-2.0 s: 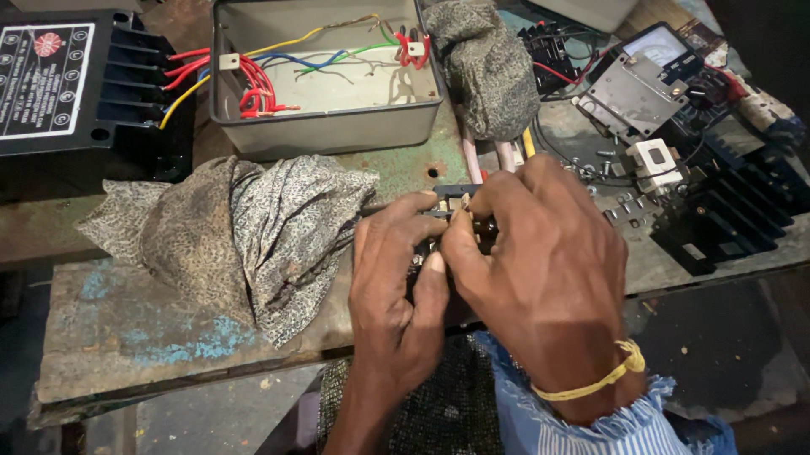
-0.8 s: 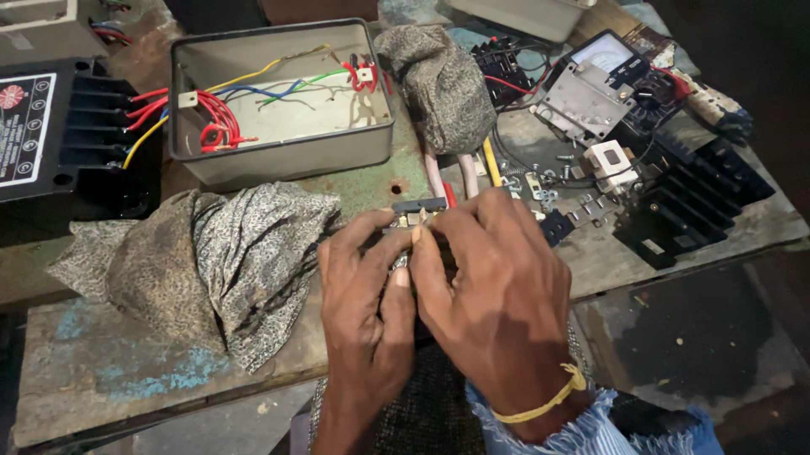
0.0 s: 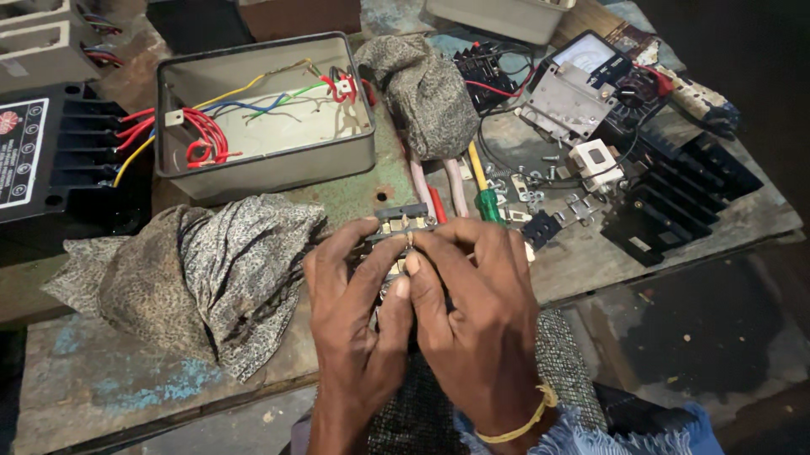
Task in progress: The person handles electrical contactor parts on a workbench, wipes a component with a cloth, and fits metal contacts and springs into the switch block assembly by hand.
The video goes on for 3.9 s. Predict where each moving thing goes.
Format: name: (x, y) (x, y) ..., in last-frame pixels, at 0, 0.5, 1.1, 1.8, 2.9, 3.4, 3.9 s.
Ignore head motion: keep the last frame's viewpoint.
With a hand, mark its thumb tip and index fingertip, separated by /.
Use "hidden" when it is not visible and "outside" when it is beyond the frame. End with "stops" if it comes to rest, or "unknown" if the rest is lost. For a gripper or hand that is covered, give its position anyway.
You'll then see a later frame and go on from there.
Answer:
right hand: (414, 259)/(420, 232) (416, 256)/(422, 230) (419, 258)/(424, 229) (560, 201)/(542, 168) (559, 212)/(556, 178) (560, 212)/(559, 184) (524, 216)/(512, 189)

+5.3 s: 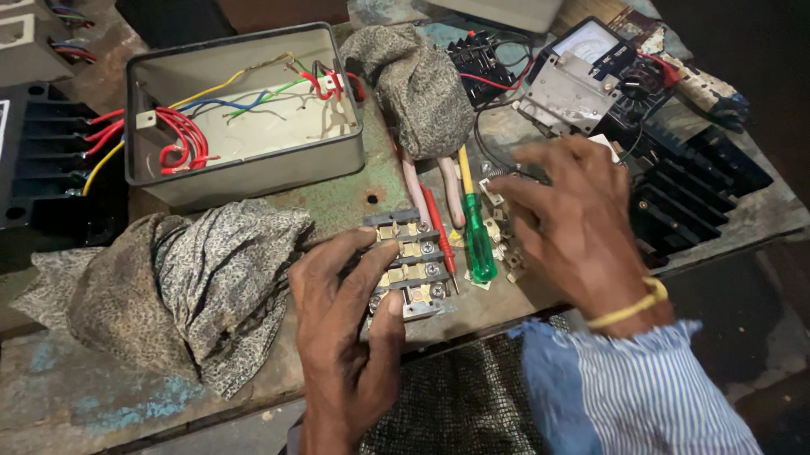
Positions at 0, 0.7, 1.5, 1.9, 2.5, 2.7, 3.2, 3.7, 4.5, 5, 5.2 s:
grey contactor switch block with brass contacts: (404, 263) (400, 262) (401, 263) (401, 264) (396, 272) (389, 276) (384, 278) (385, 278) (387, 278) (380, 279) (377, 279)
small metal coil spring: hidden hidden hidden hidden hidden hidden hidden hidden (439, 271) (401, 277) (394, 278)
left hand: (393, 295)/(388, 247) (391, 294)/(387, 246) (393, 295)/(389, 246) (391, 293)/(390, 247) (389, 305)/(376, 256) (381, 308)/(371, 262) (383, 312)/(370, 265) (380, 313)/(351, 250) (376, 321)/(363, 275) (378, 327)/(371, 288) (376, 326)/(366, 289)
right hand: (513, 214)/(501, 188) (502, 210)/(506, 185) (507, 207)/(513, 192) (507, 207)/(511, 200) (485, 202)/(490, 186) (485, 221)/(494, 211) (414, 303)/(423, 283) (427, 282)/(431, 266) (452, 273)/(455, 259) (413, 290)/(414, 266) (410, 291)/(410, 263)

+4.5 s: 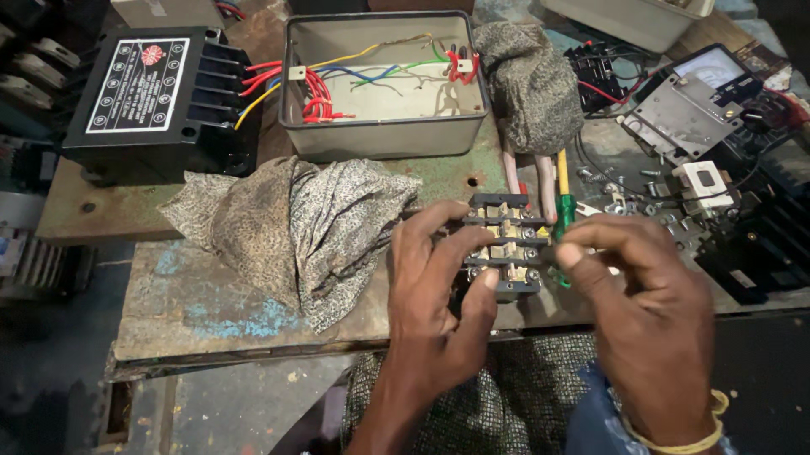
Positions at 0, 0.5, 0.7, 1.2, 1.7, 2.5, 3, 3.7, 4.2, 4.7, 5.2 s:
small metal coil spring: (553, 248) (512, 247) (508, 247) (505, 246) (506, 250) (505, 251) (506, 251) hidden hidden hidden (669, 305)
left hand: (489, 279)/(485, 236) (492, 284)/(490, 249) (492, 282)/(489, 247) (493, 281)/(489, 244) (492, 279)/(493, 243) (490, 280)/(492, 243) (492, 275)/(490, 246) (498, 285)/(482, 236) (663, 367)/(692, 318) (643, 300)/(664, 261) (667, 310)/(680, 295)
right hand: (569, 251)/(571, 240) (522, 261)/(528, 239) (521, 261)/(527, 236) (513, 258)/(520, 235) (527, 273)/(521, 247) (518, 284)/(522, 251) (529, 287)/(522, 249) (638, 306)/(631, 279) (712, 294)/(723, 272) (671, 281)/(675, 267) (693, 313)/(658, 303)

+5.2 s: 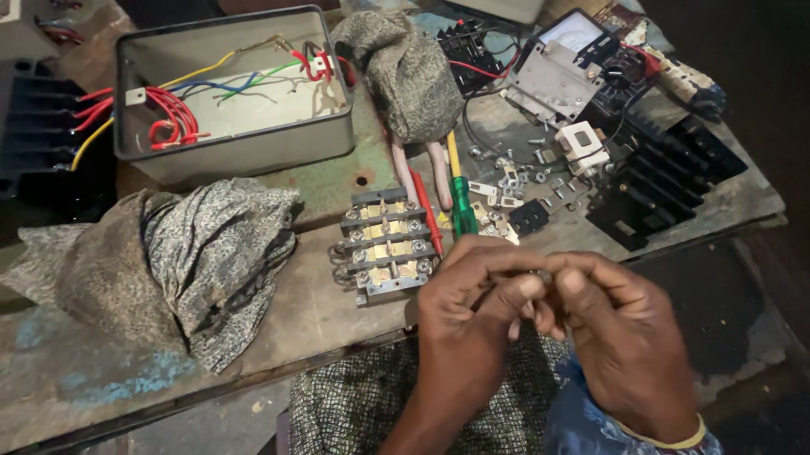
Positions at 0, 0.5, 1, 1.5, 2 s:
small metal coil spring: (542, 276) (545, 292) (547, 300) (543, 300) (530, 300)
left hand: (532, 284)/(543, 267) (534, 302)/(542, 281) (531, 311)/(542, 302) (518, 307)/(527, 298) (521, 308)/(525, 291)
right hand: (566, 278)/(539, 273) (564, 298)/(542, 282) (576, 300)/(553, 299) (578, 298)/(559, 302) (598, 292)/(558, 278)

